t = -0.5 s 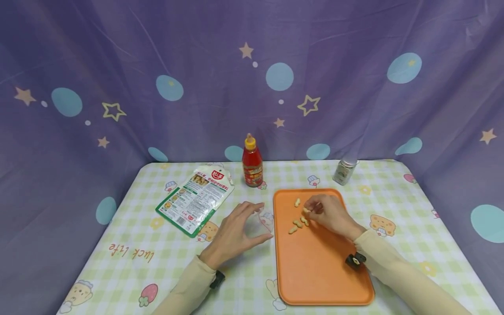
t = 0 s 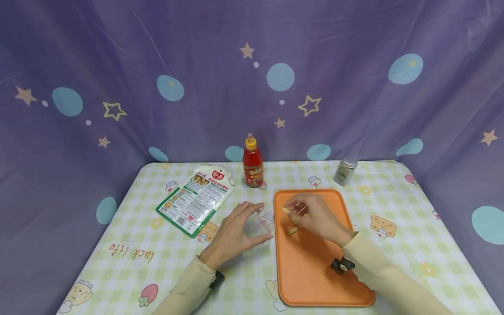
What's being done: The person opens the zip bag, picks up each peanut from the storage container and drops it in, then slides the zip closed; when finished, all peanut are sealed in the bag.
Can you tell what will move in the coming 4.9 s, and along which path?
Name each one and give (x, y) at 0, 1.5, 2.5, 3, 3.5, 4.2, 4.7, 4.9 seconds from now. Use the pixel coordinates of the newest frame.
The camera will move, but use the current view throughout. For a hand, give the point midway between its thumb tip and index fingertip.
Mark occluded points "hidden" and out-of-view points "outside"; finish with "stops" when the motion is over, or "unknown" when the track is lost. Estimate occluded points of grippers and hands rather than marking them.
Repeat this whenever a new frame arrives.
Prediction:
peanut in shell: (304, 221) (304, 221) (304, 221) (304, 221) (304, 221) (303, 221) (298, 215) (291, 214)
right hand: (280, 212) (263, 220) (291, 213) (296, 218) (298, 221) (298, 222) (291, 216) (284, 216)

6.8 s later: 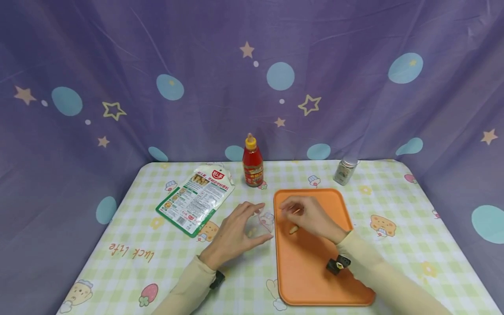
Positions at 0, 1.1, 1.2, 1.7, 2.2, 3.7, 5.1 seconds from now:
right hand: (276, 212) (292, 201) (291, 200) (287, 204) (281, 208) (260, 223) (292, 220)

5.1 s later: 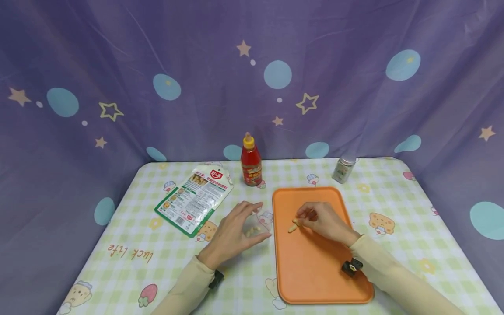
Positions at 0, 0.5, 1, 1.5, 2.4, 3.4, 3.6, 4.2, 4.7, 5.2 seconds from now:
peanut in shell: (296, 221) (295, 221) (294, 219) (289, 213) (264, 221) hidden hidden hidden hidden hidden
right hand: (291, 219) (290, 220) (289, 221) (284, 215) (259, 223) (261, 223) (268, 219) (283, 225) stops

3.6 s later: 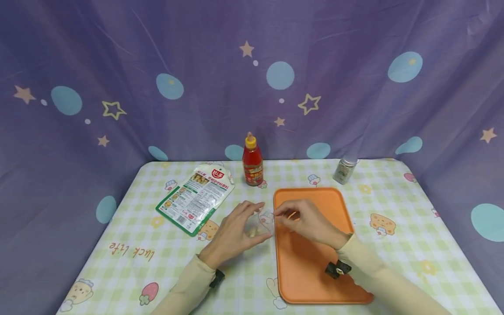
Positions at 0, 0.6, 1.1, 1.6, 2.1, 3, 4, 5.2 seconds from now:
peanut in shell: (293, 229) (293, 229) (292, 228) (293, 225) (286, 214) (266, 212) hidden hidden
left hand: (263, 219) (261, 217) (260, 215) (260, 215) (259, 215) (260, 215) (264, 218) (264, 202)
right hand: (269, 219) (284, 225) (284, 228) (285, 227) (278, 216) (258, 213) (265, 207) (268, 218)

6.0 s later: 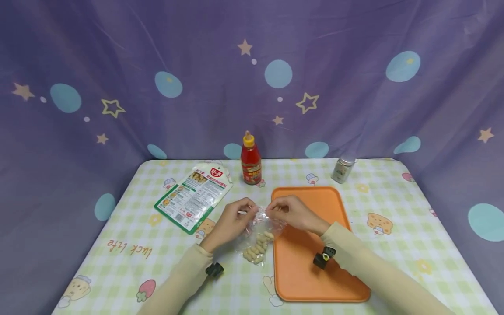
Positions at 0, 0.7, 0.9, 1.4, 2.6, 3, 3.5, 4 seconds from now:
clear plastic zip bag: (258, 235) (249, 237) (248, 237) (247, 236) (247, 235) (248, 234) (250, 224) (249, 221)
left hand: (252, 209) (237, 209) (235, 210) (231, 210) (226, 212) (226, 214) (227, 213) (227, 207)
right hand: (261, 213) (238, 211) (237, 211) (239, 212) (255, 213) (254, 208) (253, 202) (255, 195)

